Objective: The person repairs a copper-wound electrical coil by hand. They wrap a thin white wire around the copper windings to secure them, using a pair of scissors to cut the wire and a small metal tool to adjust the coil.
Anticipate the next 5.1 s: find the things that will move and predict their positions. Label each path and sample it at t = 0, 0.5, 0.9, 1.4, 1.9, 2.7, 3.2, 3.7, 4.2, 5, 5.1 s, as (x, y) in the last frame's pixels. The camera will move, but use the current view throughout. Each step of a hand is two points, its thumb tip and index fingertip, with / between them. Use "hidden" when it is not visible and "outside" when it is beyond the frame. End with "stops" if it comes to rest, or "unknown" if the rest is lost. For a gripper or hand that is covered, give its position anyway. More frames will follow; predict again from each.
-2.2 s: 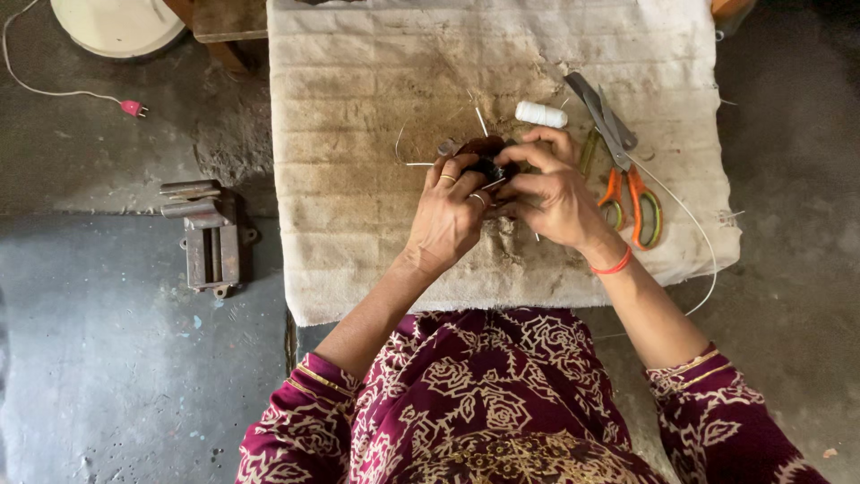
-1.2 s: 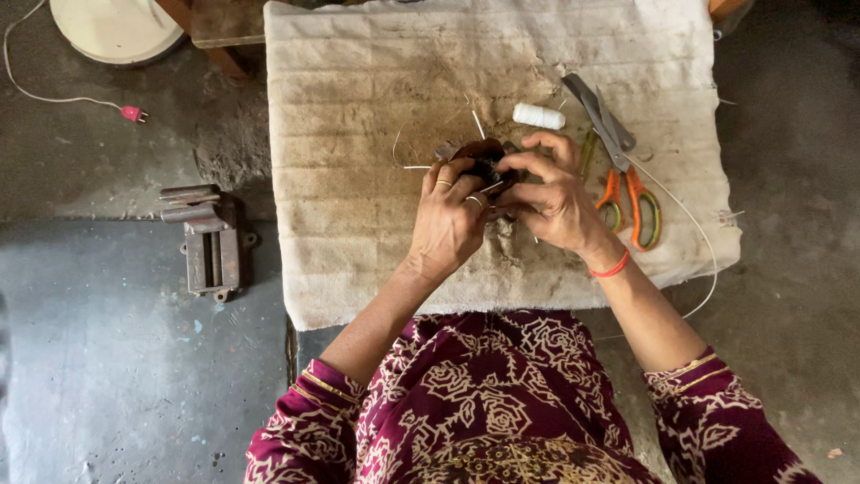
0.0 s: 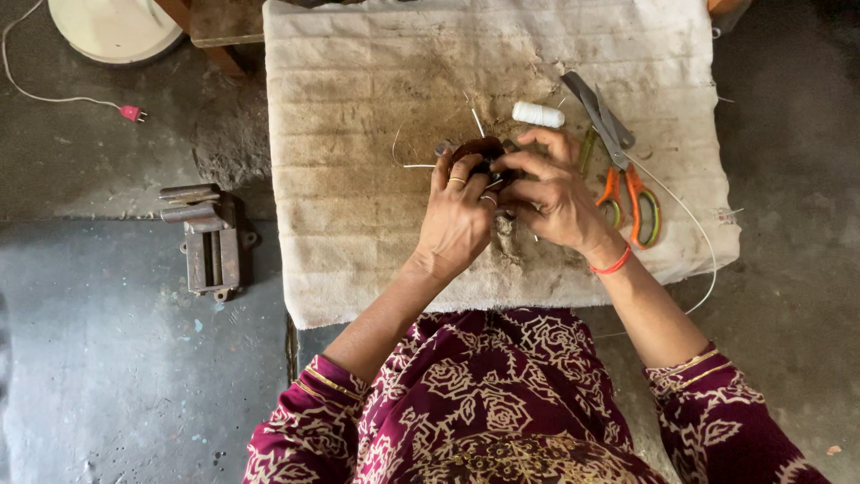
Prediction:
left hand: (495, 201)/(489, 199) (483, 205)/(487, 193) (485, 202)/(489, 192) (494, 209)/(492, 201) (410, 197)/(407, 197) (440, 201)/(436, 165) (437, 211)/(444, 167) (437, 216)/(442, 167) (440, 217)/(454, 172) stops
right hand: (506, 210)/(502, 201) (503, 212)/(504, 194) (507, 204)/(505, 199) (508, 205)/(507, 195) (487, 221)/(497, 208) (478, 207)/(485, 209) (483, 204)/(496, 204) (486, 206)/(500, 206) (481, 204)/(494, 198) (470, 200)/(471, 199) (472, 202)/(471, 201)

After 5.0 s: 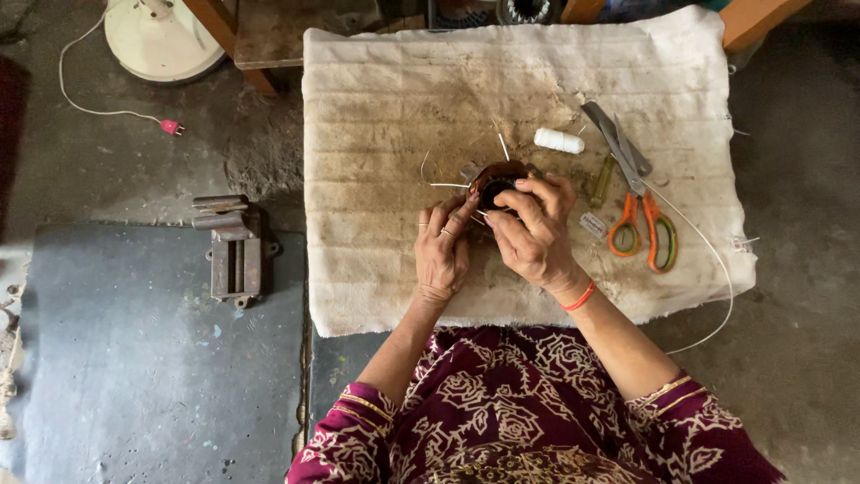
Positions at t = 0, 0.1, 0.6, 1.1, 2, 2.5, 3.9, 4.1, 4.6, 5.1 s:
left hand: (458, 231)/(475, 193) (459, 231)/(475, 194) (457, 236)/(475, 195) (485, 231)/(482, 205) (497, 220)/(501, 212) (510, 221)/(508, 201) (470, 217)/(476, 203) (468, 214)/(475, 203) (466, 214)/(473, 204) (465, 213)/(471, 209)
right hand: (492, 219)/(493, 218) (493, 221)/(493, 219) (496, 223)/(503, 216) (539, 217)/(548, 205) (532, 219)/(531, 209) (534, 217)/(540, 204) (484, 215)/(494, 213) stops

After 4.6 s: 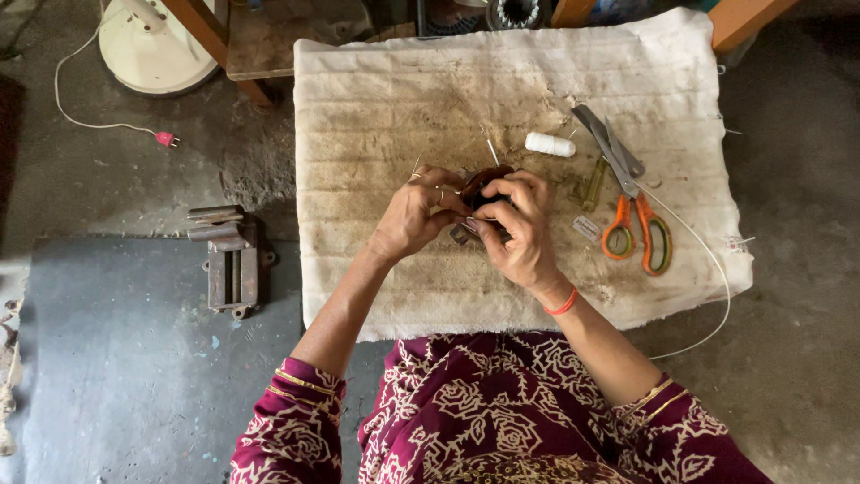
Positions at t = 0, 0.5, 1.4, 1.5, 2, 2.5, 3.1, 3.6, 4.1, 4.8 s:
left hand: (459, 220)/(466, 210) (458, 219)/(463, 215) (471, 229)/(463, 204) (472, 229)/(469, 208) (474, 230)/(472, 212) (472, 231)/(472, 220) (485, 234)/(479, 204) (478, 227)/(491, 215) (477, 229)/(488, 217) (407, 220)/(406, 203)
right hand: (475, 223)/(482, 219) (478, 223)/(485, 219) (523, 225)/(531, 209) (522, 225)/(531, 211) (522, 223)/(532, 208) (524, 221)/(533, 207) (513, 226)/(520, 199) (515, 216)/(507, 208) (514, 215)/(507, 210) (557, 235)/(555, 224)

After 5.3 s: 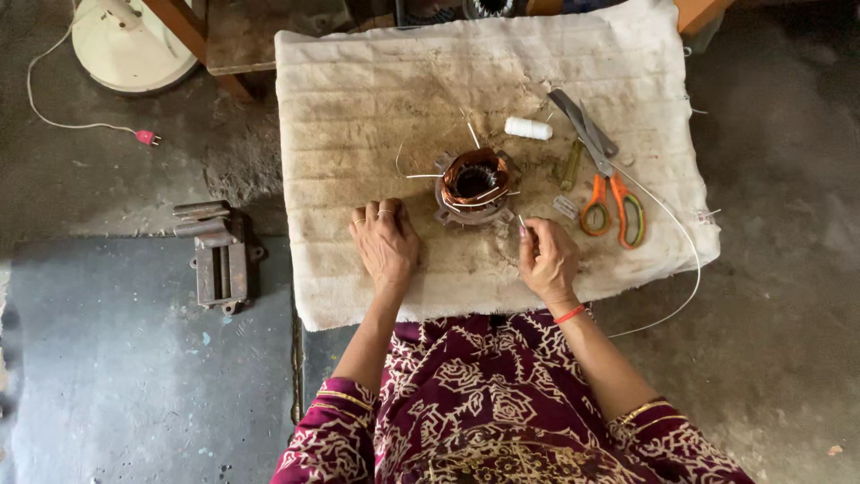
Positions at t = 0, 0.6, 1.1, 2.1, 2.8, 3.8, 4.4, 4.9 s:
right hand: (524, 230)/(528, 225) (477, 237)/(480, 232) (518, 246)/(527, 244) (524, 289)/(534, 289) (528, 180)/(533, 177) (532, 211)/(541, 206) (563, 215)/(568, 207) (548, 220)/(553, 214)

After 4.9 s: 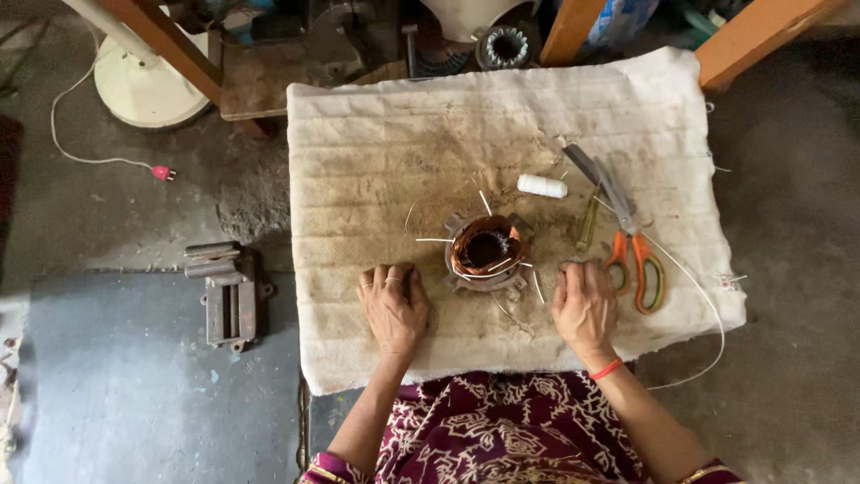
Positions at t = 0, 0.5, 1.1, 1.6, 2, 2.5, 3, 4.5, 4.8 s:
left hand: (412, 273)/(409, 268) (409, 230)/(408, 229) (406, 202)/(405, 202) (390, 183)/(386, 186) (309, 204)/(322, 202) (466, 310)/(435, 256) (492, 302)/(450, 252) (455, 251)/(456, 244) (465, 249)/(462, 249)
right hand: (561, 274)/(567, 268) (560, 273)/(566, 267) (560, 270)/(567, 267) (558, 269)/(565, 265) (558, 266)/(566, 265) (622, 219)/(586, 201) (547, 226)/(500, 205) (492, 221)/(497, 206) (496, 219)/(501, 218)

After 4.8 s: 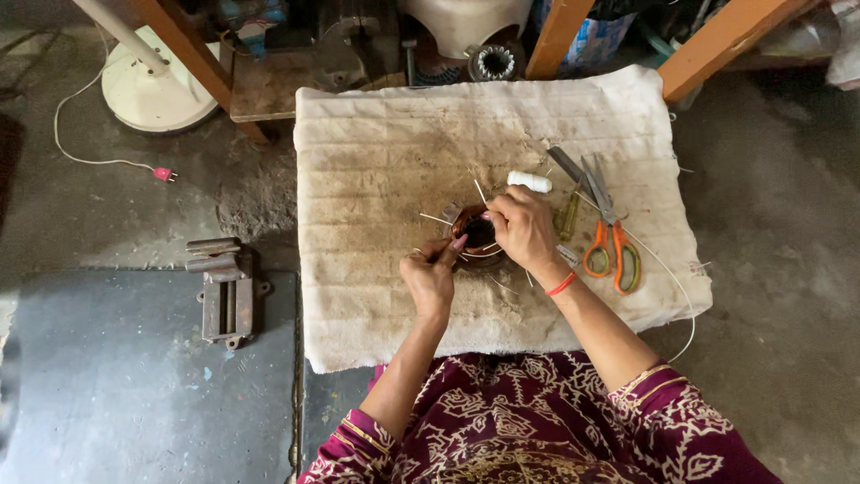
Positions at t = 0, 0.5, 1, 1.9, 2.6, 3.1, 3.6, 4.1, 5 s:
left hand: (460, 240)/(456, 240) (456, 237)/(444, 228) (453, 236)/(454, 228) (427, 255)/(411, 221) (483, 246)/(438, 203) (489, 242)/(455, 199) (502, 238)/(457, 201) (504, 237)/(458, 200) (433, 258)/(415, 217)
right hand: (488, 211)/(493, 210) (472, 222)/(459, 200) (477, 221)/(453, 216) (563, 182)/(519, 174) (536, 204)/(499, 155) (539, 213)/(503, 177) (531, 225)/(515, 185) (533, 228)/(516, 184) (596, 217)/(554, 193)

